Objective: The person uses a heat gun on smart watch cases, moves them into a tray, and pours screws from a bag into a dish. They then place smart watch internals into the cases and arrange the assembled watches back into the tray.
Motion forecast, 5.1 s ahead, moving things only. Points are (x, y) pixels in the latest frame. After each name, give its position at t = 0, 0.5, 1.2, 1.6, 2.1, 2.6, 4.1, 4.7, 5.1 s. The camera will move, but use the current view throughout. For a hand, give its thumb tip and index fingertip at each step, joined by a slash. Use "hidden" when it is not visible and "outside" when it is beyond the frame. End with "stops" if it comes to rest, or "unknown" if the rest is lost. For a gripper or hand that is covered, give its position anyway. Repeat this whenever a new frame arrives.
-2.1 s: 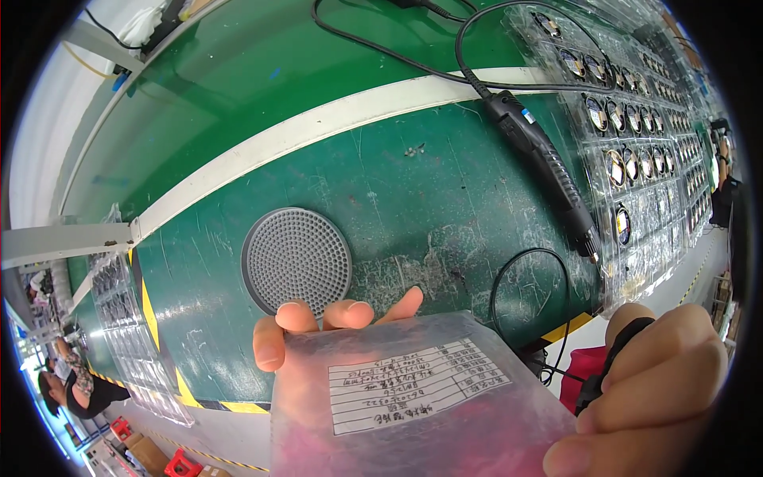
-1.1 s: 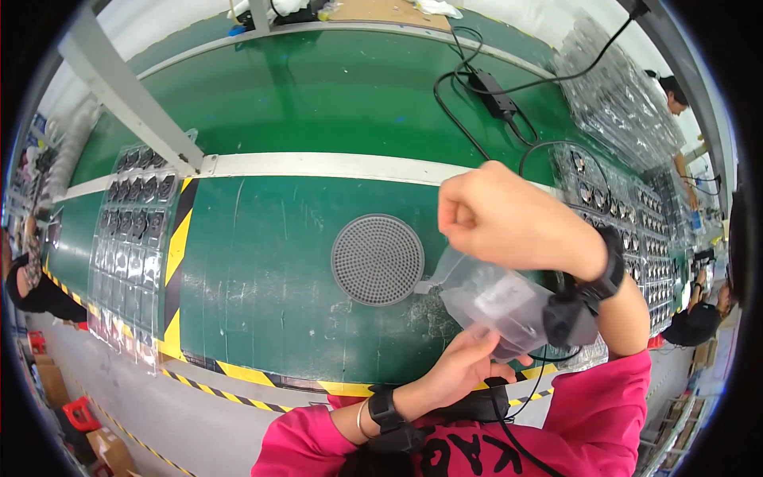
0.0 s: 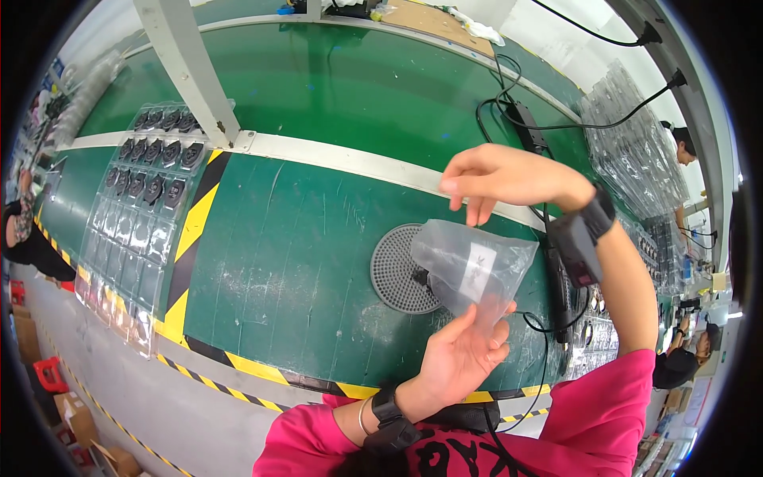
clear plastic bag with label: (472, 268) (463, 253) (432, 238) (426, 220) (428, 208) (430, 209) hidden hidden hidden
round gray perforated dish: (408, 270) (408, 270) (408, 270) (408, 270) (408, 270) (408, 270) (398, 270) (390, 266) (394, 266)
left hand: (469, 304)/(498, 292) (442, 291)/(495, 285) (401, 281)/(392, 264) (385, 263)/(377, 246) (376, 249)/(376, 231) (380, 254)/(382, 231) (381, 315)/(376, 256) (375, 312)/(372, 261) (378, 313)/(362, 298)
right hand: (451, 193)/(449, 197) (507, 215)/(485, 200) (476, 202)/(468, 199) (482, 196)/(470, 192) (487, 182)/(473, 183) (489, 185)/(476, 185) unknown

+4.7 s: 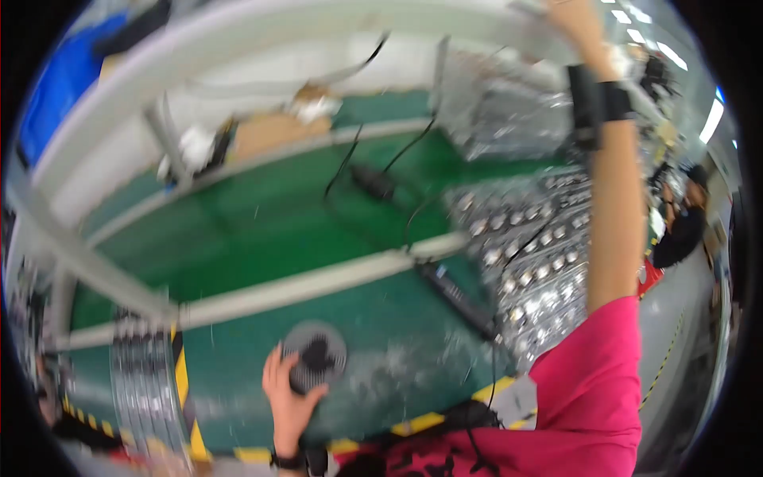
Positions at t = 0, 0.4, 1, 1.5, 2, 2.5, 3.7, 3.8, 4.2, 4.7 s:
round gray perforated dish: (314, 357) (314, 355) (295, 353) (273, 364) stops
clear plastic compartment tray: (525, 262) (525, 262) (525, 262) (525, 262) (534, 269) (530, 270) (479, 281) (453, 284) (383, 277) (308, 256)
bunch of round black watch modules: hidden hidden hidden hidden hidden (482, 241) (408, 297) (381, 309) (326, 323) (264, 309)
bunch of round black watch modules: hidden hidden hidden hidden hidden (517, 289) (486, 303) (463, 307) (400, 300) (324, 277)
small bunch of round watch modules: hidden hidden hidden (539, 236) (541, 237) (541, 243) (474, 242) (444, 245) (361, 245) (281, 236)
left hand: (324, 391)/(296, 360) (323, 391)/(302, 387) (305, 389)/(285, 386) (290, 383)/(278, 376) (462, 271)/(462, 257) (447, 222)/(431, 202) (372, 305)/(355, 276) (347, 321)/(324, 296) (307, 340)/(279, 325) (257, 333)/(227, 319)
right hand: outside/(555, 2) (574, 62)/(573, 42) (628, 368)/(633, 313) (649, 348)/(652, 332) (559, 350)/(577, 344) (563, 360)/(586, 347) (572, 317)/(583, 287) (558, 306)/(569, 273) (499, 264)/(503, 225) (408, 223)/(406, 186)

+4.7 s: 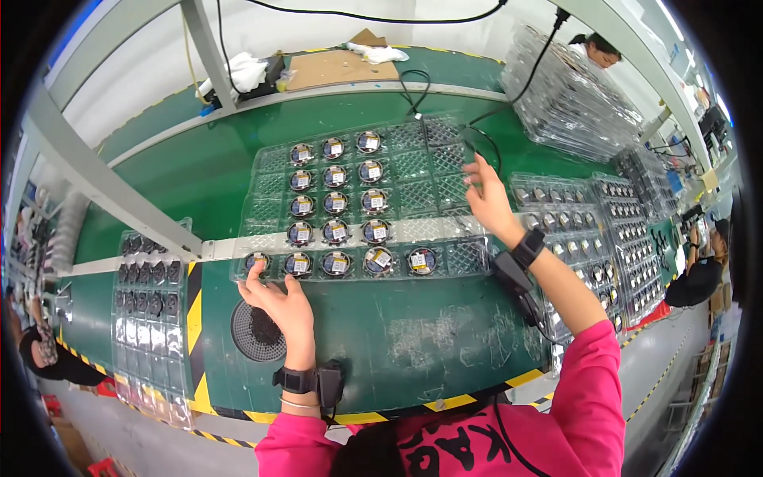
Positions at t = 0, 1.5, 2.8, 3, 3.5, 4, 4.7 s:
clear plastic compartment tray: (364, 203) (338, 184) stops
bunch of round black watch modules: (303, 254) (285, 232) (284, 229) (309, 230) (321, 220) (283, 207) (319, 199)
bunch of round black watch modules: (377, 229) (359, 205) (368, 225) (361, 231) (357, 199) (351, 172) (343, 147)
small bunch of round watch modules: (335, 175) (316, 157) stops
left hand: (287, 279)/(257, 260) (264, 273)/(259, 250) (288, 250)/(283, 225) (307, 248)/(303, 222) (330, 245)/(324, 221) (292, 223)/(282, 202) (330, 212)/(325, 195)
right hand: (470, 189)/(475, 152) (403, 221)/(402, 202) (378, 217)/(357, 212) (376, 235)/(350, 231) (367, 214)/(346, 199) (353, 195)/(350, 177) (346, 161)/(339, 145)

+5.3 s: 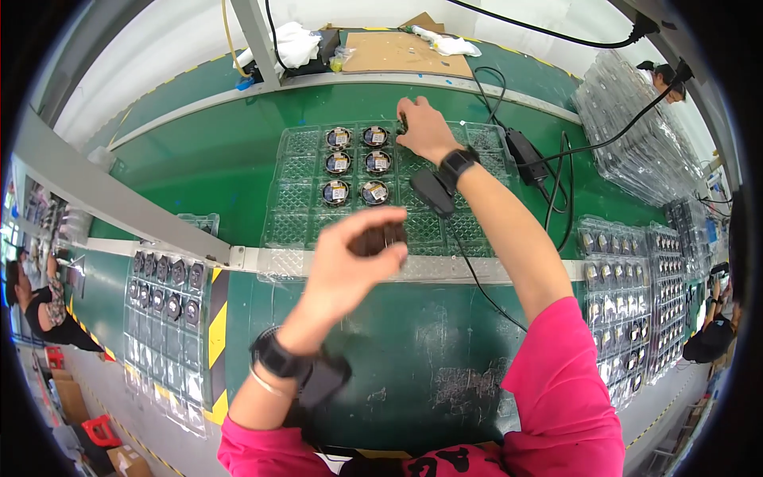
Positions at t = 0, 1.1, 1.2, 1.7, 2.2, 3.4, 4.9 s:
bunch of round black watch modules: (377, 238) (390, 355) (390, 355) (396, 343) (392, 359) (403, 340) (401, 344)
bunch of round black watch modules: (405, 124) (471, 350) (471, 350) (470, 337) (461, 362) (465, 355) (465, 355)
left hand: (402, 254)/(405, 222) (367, 408)/(370, 395) (368, 409)/(373, 399) (397, 368)/(392, 341) (395, 384)/(385, 350) (403, 354)/(408, 320) (404, 358)/(408, 321)
right hand: (402, 134)/(402, 112) (511, 364)/(518, 342) (511, 367)/(518, 345) (462, 361)/(467, 331) (455, 401)/(452, 378) (458, 248)/(456, 245) (500, 235)/(498, 232)

